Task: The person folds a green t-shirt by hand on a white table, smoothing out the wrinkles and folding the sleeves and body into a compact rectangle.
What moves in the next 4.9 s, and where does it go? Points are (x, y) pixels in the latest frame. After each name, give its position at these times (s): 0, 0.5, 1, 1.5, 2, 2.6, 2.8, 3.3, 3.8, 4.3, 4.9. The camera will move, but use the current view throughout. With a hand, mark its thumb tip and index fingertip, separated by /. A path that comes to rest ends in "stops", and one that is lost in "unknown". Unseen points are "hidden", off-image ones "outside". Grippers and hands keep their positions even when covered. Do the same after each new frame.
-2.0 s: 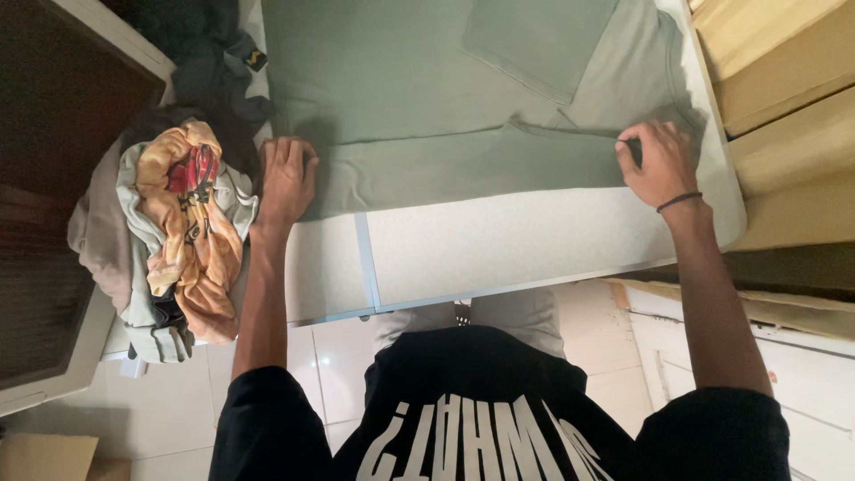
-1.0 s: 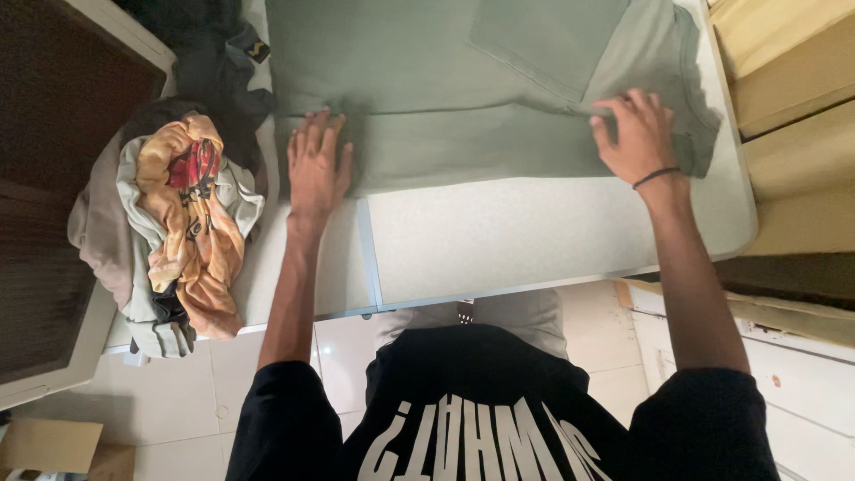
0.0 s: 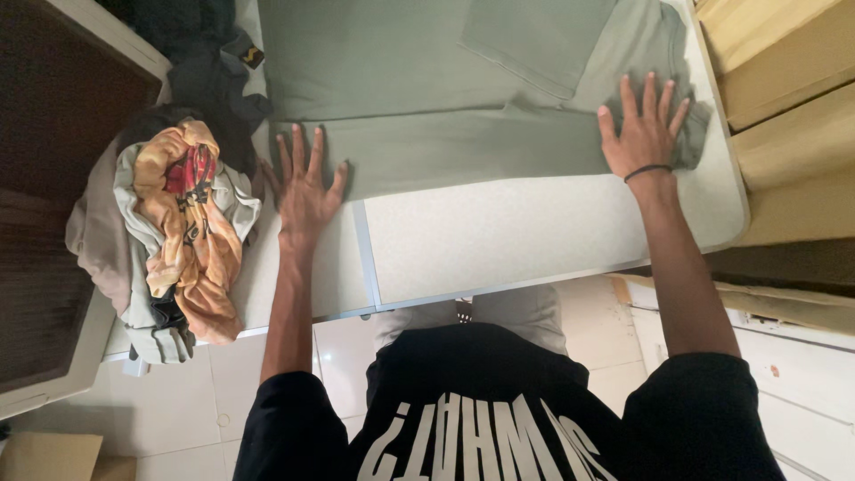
left hand: (346, 168)/(318, 129) (517, 152)/(518, 115) (516, 159)/(513, 115) (369, 154)/(345, 115) (365, 157)/(346, 120) (341, 160)/(317, 125) (334, 164)/(308, 130) (331, 183)/(305, 148) (486, 171)/(490, 137) (489, 174)/(495, 139) (388, 171)/(371, 134)
right hand: (600, 112)/(624, 77) (556, 152)/(560, 116) (561, 143)/(571, 109) (555, 144)/(569, 104) (533, 147)/(543, 108) (563, 132)/(579, 96) (576, 136)/(598, 96) (579, 154)/(603, 113) (508, 159)/(510, 126) (523, 167)/(539, 128) (587, 157)/(613, 118)

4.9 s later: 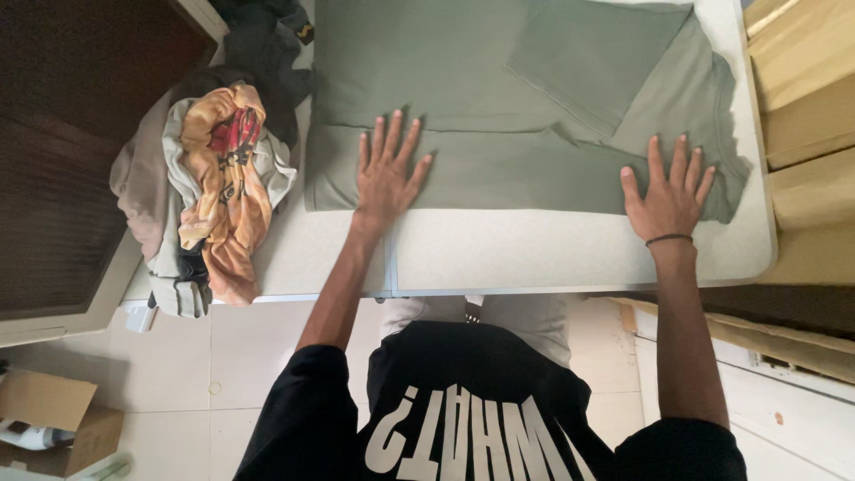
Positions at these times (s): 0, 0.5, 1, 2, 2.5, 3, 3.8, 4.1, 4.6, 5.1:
left hand: (428, 158)/(416, 120) (358, 163)/(336, 128) (351, 176)/(322, 142) (371, 143)/(343, 111) (554, 183)/(563, 146) (564, 186)/(572, 144) (482, 177)/(476, 135) (380, 156)/(358, 118) (370, 162)/(343, 126) (405, 159)/(384, 117)
right hand: (626, 173)/(657, 138) (567, 163)/(590, 126) (439, 180)/(447, 138) (453, 179)/(465, 137) (562, 189)/(581, 155) (660, 188)/(671, 154) (576, 180)/(604, 143) (575, 180)/(604, 143) (575, 187)/(603, 150) (561, 179)/(591, 136)

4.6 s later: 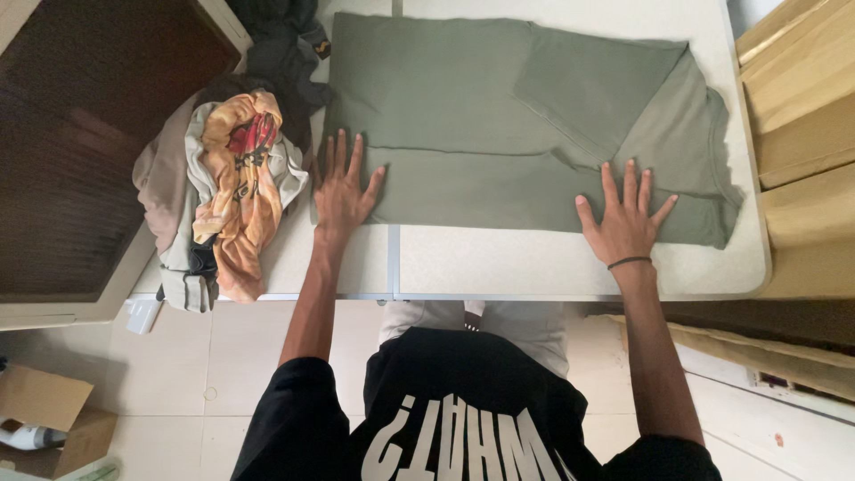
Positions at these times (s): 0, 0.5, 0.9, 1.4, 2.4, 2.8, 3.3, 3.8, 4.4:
left hand: (382, 171)/(357, 136) (415, 169)/(397, 129) (391, 125)/(376, 89) (390, 109)/(363, 72) (413, 122)/(392, 85) (641, 155)/(660, 120) (698, 119)/(719, 85) (700, 117)/(720, 76) (699, 120)/(719, 78)
right hand: (579, 202)/(606, 167) (566, 193)/(595, 154) (554, 175)/(579, 142) (554, 176)/(579, 142) (658, 167)/(689, 149) (691, 154)/(727, 134) (696, 143)/(731, 126) (722, 118)/(749, 112) (715, 118)/(746, 107)

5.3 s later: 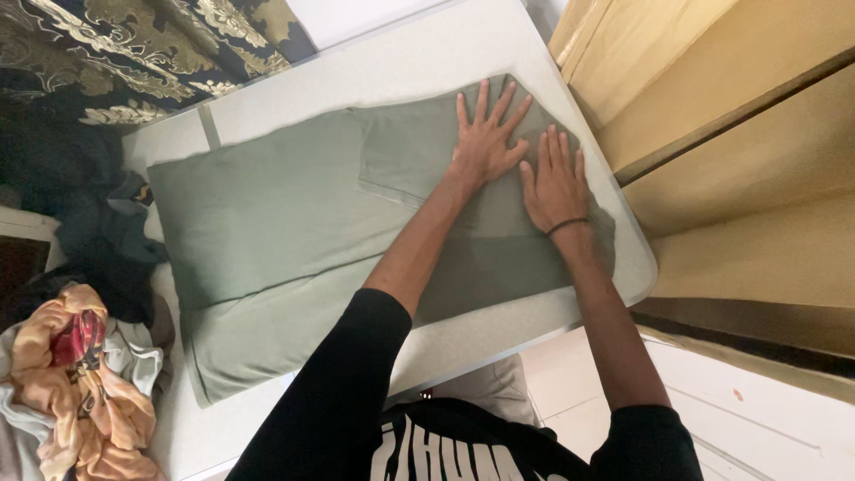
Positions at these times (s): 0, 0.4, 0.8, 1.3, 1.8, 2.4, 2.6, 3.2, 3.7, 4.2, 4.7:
left hand: (522, 144)/(527, 97) (523, 142)/(531, 96) (447, 182)/(443, 145) (365, 258)/(347, 219) (314, 337)/(297, 298) (279, 338)/(247, 305) (371, 329)/(354, 289) (258, 370)/(230, 336) (223, 384)/(189, 354) (306, 342)/(288, 304) (233, 354)/(196, 325)
right hand: (524, 164)/(546, 133) (521, 167)/(548, 133) (523, 170)/(549, 135) (517, 173)/(536, 143) (440, 279)/(437, 239) (468, 270)/(471, 228) (414, 312)/(409, 272) (534, 271)/(536, 234) (542, 263)/(549, 223) (378, 311)/(370, 272) (373, 311)/(367, 270)

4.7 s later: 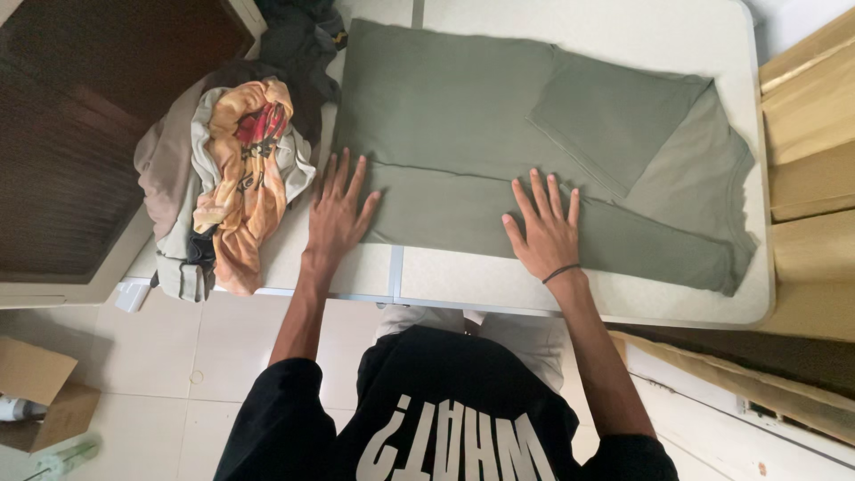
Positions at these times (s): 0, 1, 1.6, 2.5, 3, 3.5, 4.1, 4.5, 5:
left hand: (377, 195)/(362, 156) (310, 233)/(299, 223) (421, 209)/(410, 172) (387, 197)/(367, 158) (452, 122)/(450, 80) (437, 65)/(430, 28) (386, 30)/(384, 5) (374, 16)/(379, 3) (363, 18)/(364, 12)
right hand: (506, 219)/(517, 182) (390, 242)/(394, 240) (457, 234)/(460, 200) (664, 237)/(686, 210) (646, 142)/(668, 114) (616, 103)/(641, 73) (620, 102)/(642, 71) (689, 77)/(682, 55) (683, 89)/(689, 79)

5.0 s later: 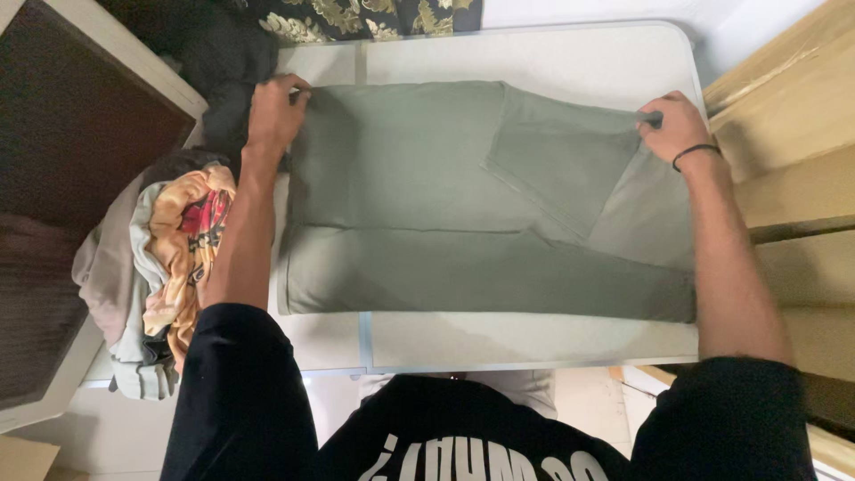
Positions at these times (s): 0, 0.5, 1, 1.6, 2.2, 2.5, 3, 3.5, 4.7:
green t-shirt: (497, 206) (494, 227) (497, 237) (500, 235) (502, 237) (501, 240) (498, 234) stops
left hand: (306, 95)/(306, 89) (294, 181)/(292, 175) (299, 206)/(294, 200) (309, 233)/(309, 226) (320, 234)/(311, 226) (390, 213)/(387, 184) (511, 243)/(510, 220) (515, 238)/(511, 230) (345, 183)/(335, 151)
right hand: (639, 125)/(645, 114) (660, 175)/(661, 166) (669, 184)/(669, 178) (544, 229)/(541, 212) (520, 233)/(520, 230) (547, 186)/(557, 160) (665, 179)/(685, 182) (681, 195)/(704, 180) (595, 182)/(642, 148)

